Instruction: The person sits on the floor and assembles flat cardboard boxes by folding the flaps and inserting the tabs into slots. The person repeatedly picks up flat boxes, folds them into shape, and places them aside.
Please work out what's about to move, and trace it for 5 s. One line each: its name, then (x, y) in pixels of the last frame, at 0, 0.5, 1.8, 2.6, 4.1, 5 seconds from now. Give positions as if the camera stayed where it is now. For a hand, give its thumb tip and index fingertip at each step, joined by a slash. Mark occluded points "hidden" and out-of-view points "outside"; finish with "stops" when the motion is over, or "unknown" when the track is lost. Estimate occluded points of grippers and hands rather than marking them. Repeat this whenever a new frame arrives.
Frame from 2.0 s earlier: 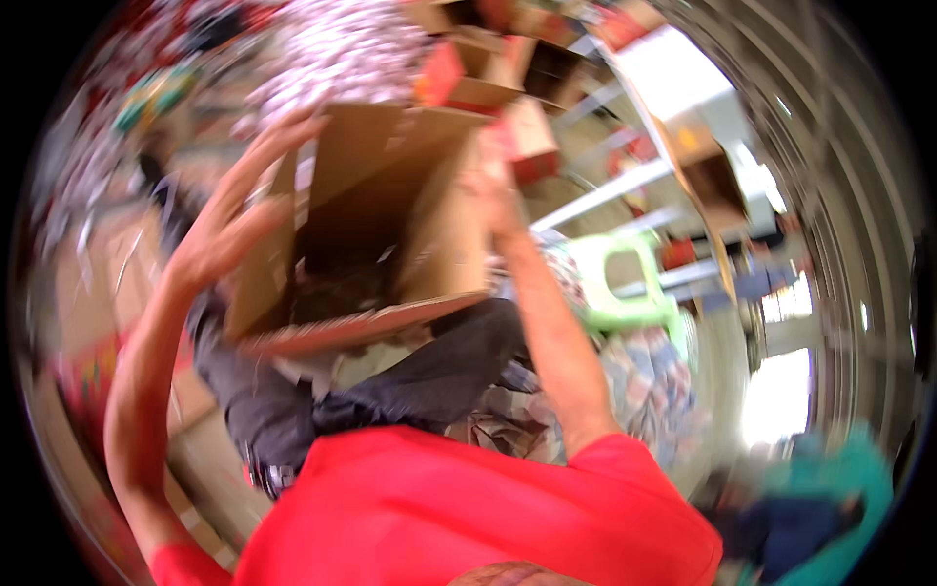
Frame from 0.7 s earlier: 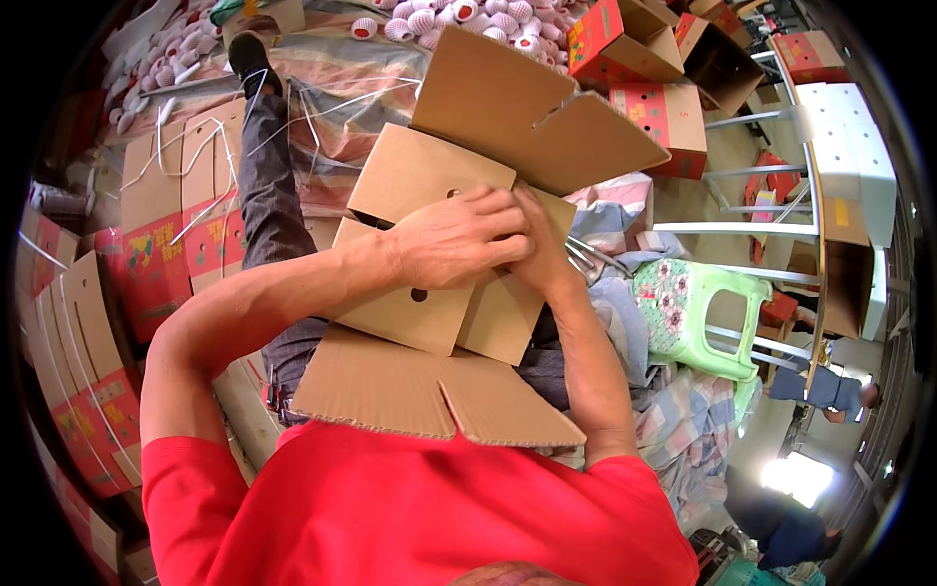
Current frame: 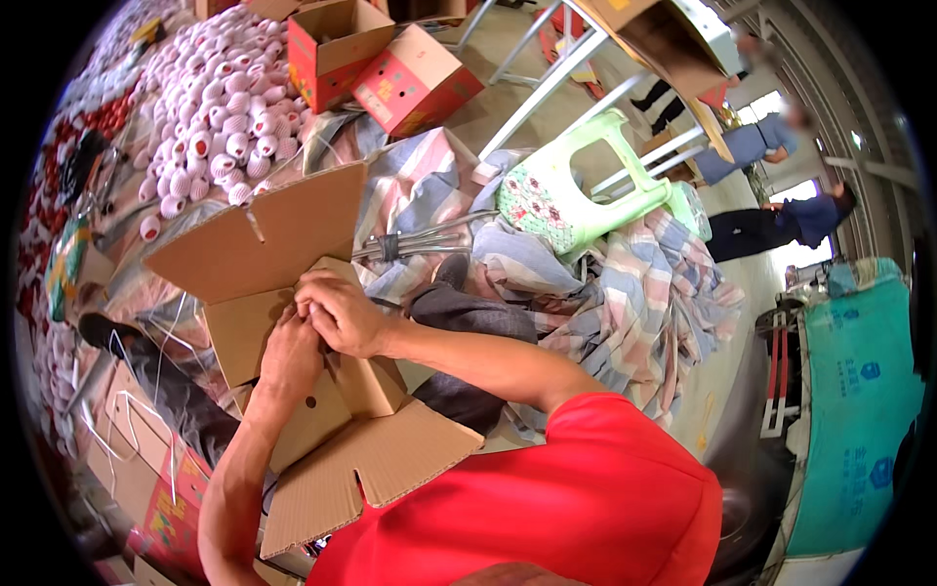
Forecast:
red and brown cardboard box: (305, 359) (304, 371) (322, 357) (319, 361) (307, 342) (316, 385)
left hand: (314, 341)/(318, 320) (242, 378)/(211, 331) (340, 369)/(305, 320) (277, 497)/(262, 493) (287, 435)/(281, 381) (307, 470)/(299, 425)
right hand: (316, 307)/(309, 303) (296, 341)/(296, 340) (330, 316)/(338, 271) (335, 336)/(322, 326) (340, 324)/(335, 294) (388, 381)/(375, 377)

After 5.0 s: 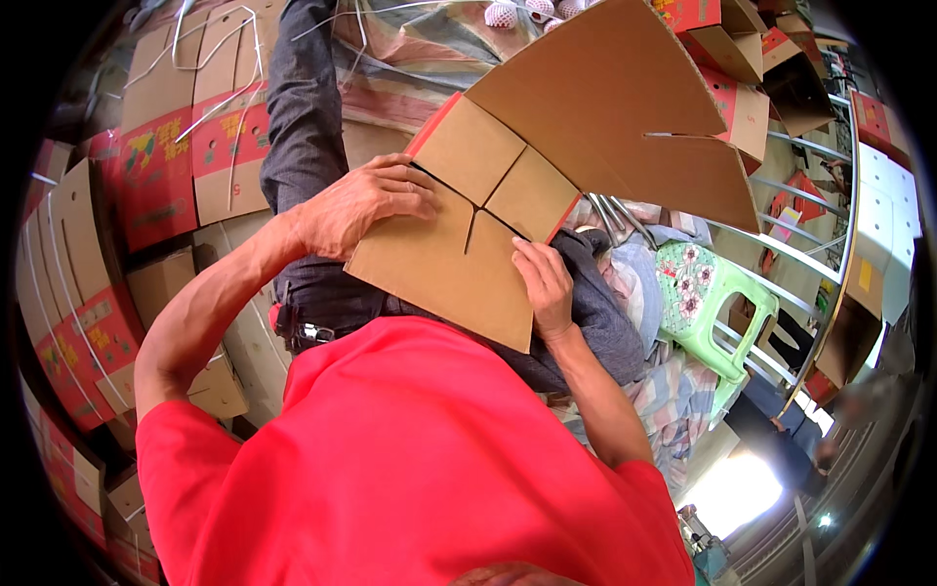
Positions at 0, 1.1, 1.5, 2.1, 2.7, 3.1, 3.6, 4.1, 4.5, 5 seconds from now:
red and brown cardboard box: (480, 205) (487, 196) (490, 192) (489, 191) (479, 184) (484, 183) (495, 205) (489, 187) (483, 172) (475, 176)
left hand: (385, 256)/(433, 216) (436, 248)/(435, 216) (458, 189)/(443, 178) (463, 154)/(476, 84) (443, 134)/(434, 74) outside/(566, 45) (446, 199)/(464, 165) (490, 137)/(506, 106) (507, 105)/(511, 69) (474, 113)/(474, 73)
right hand: (519, 268)/(519, 255) (516, 258)/(523, 238) (537, 257)/(533, 240) (524, 242)/(565, 214) (519, 216)/(537, 194) (518, 215)/(538, 191) (520, 230)/(536, 206) (508, 234)/(526, 208) (513, 215)/(518, 201) (505, 219)/(526, 193)

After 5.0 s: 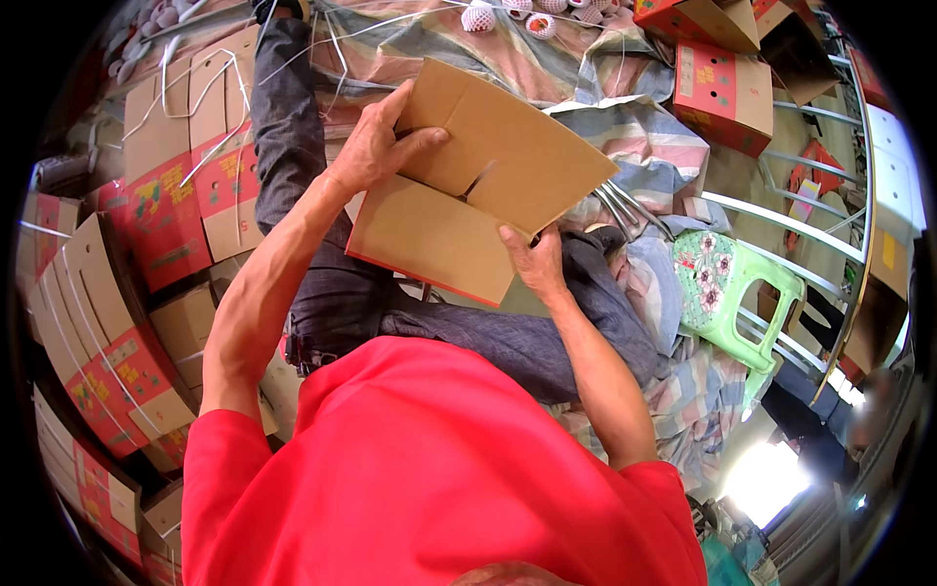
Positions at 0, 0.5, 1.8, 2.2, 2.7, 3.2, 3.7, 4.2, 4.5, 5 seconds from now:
red and brown cardboard box: (461, 193) (461, 191) (455, 219) (453, 207) (468, 195) (517, 209) (438, 146) (439, 141) (430, 155) (438, 144)
left hand: (445, 131)/(440, 90) (443, 136)/(437, 96) (456, 163)/(463, 148) (443, 233)/(479, 165) (449, 170)/(438, 110) (436, 154)/(428, 164) (415, 230)/(419, 222) (403, 148)/(412, 114) (391, 163)/(409, 124) (400, 163)/(412, 117)
right hand: (500, 231)/(521, 201) (547, 191)/(597, 151) (536, 225)/(549, 175) (482, 262)/(512, 197) (488, 243)/(527, 183) (582, 244)/(606, 210) (588, 203)/(582, 192) (504, 193)/(505, 181) (490, 209)/(490, 204) (511, 199)/(502, 195)

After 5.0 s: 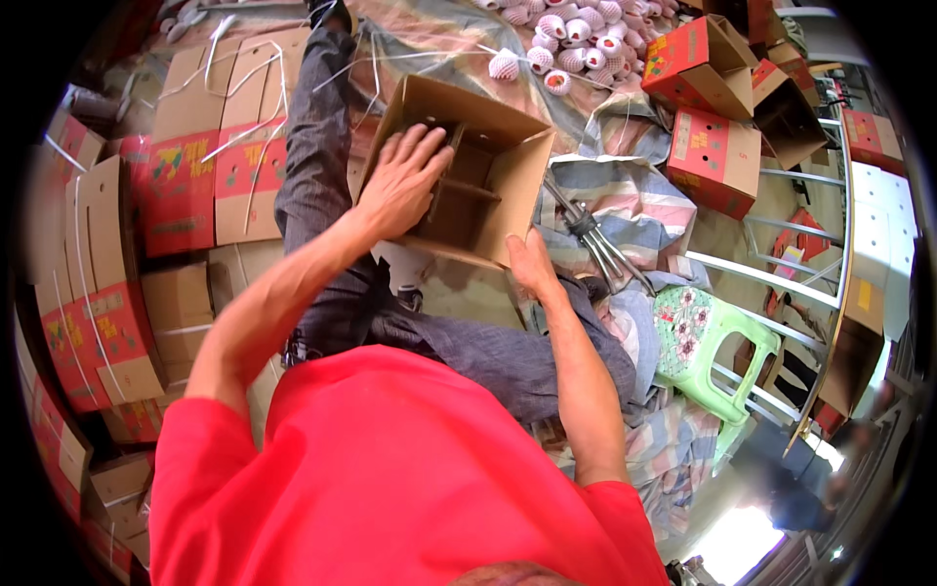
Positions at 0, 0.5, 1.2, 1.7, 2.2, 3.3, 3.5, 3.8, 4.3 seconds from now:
left hand: (417, 183)/(436, 143) (401, 256)/(414, 242) unknown
right hand: (511, 233)/(502, 231) (583, 208)/(589, 182) (694, 235)/(702, 226) (582, 205)/(592, 191) (543, 226)/(552, 213) (549, 248)/(553, 238) (549, 239)/(553, 227) (553, 248)/(556, 236) (545, 250)/(549, 239)

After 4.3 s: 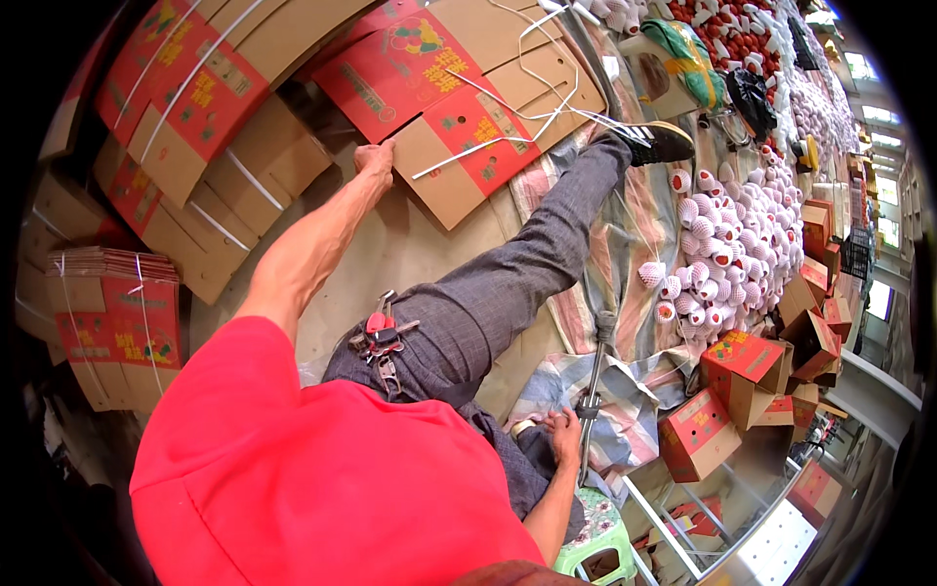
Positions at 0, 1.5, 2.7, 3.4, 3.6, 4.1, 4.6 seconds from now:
red and brown cardboard box: (447, 91) (677, 42) (744, 470) (689, 403) (703, 448) (688, 424) (684, 451)
left hand: (390, 140)/(377, 147) outside (684, 331)/(707, 299) (619, 452)/(693, 400) (614, 456)/(688, 440) (602, 469)/(659, 466) (610, 480)/(621, 455)
right hand: (557, 411)/(562, 404) (618, 368)/(625, 360) (748, 550)/(747, 538) (719, 431)/(758, 412) (768, 396)/(784, 389) (793, 384)/(778, 360) (785, 443)/(787, 425)

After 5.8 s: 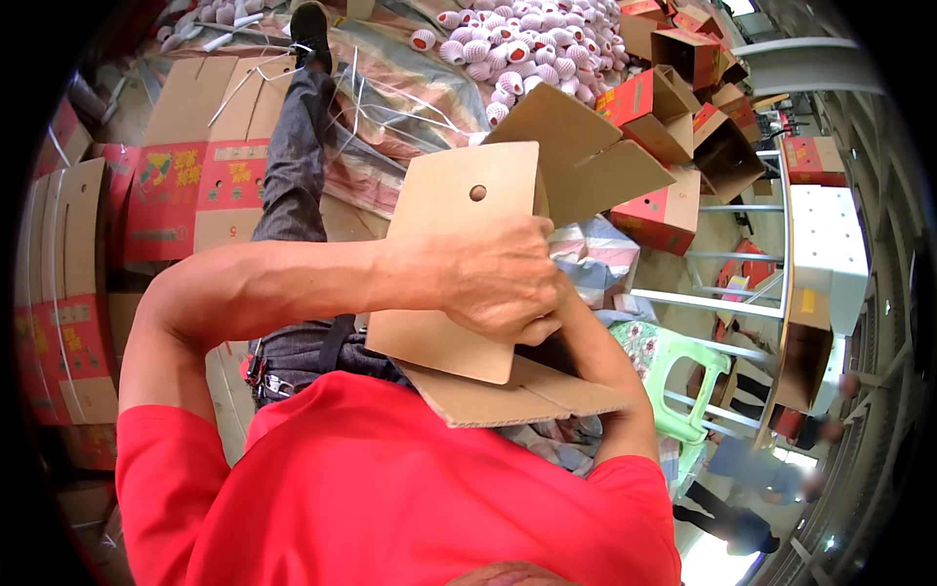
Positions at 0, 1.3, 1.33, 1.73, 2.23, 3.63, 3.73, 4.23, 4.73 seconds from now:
red and brown cardboard box: (490, 256) (512, 302) (511, 302) (480, 285) (489, 287) (470, 292) stops
left hand: (538, 326)/(522, 295) (483, 295)/(498, 263) (485, 293)/(499, 261) (455, 290)/(467, 273) (471, 267)/(481, 250) (477, 281)/(491, 249) (465, 285)/(485, 254) (453, 287)/(478, 256) (436, 149)/(462, 178)
right hand: (471, 260)/(464, 248) (631, 292)/(615, 291) (625, 288)/(610, 289) (475, 250)/(469, 243) (487, 260)/(493, 237) (502, 269)/(544, 242) (496, 275)/(523, 248) (481, 278)/(476, 253) (482, 277)/(474, 254)

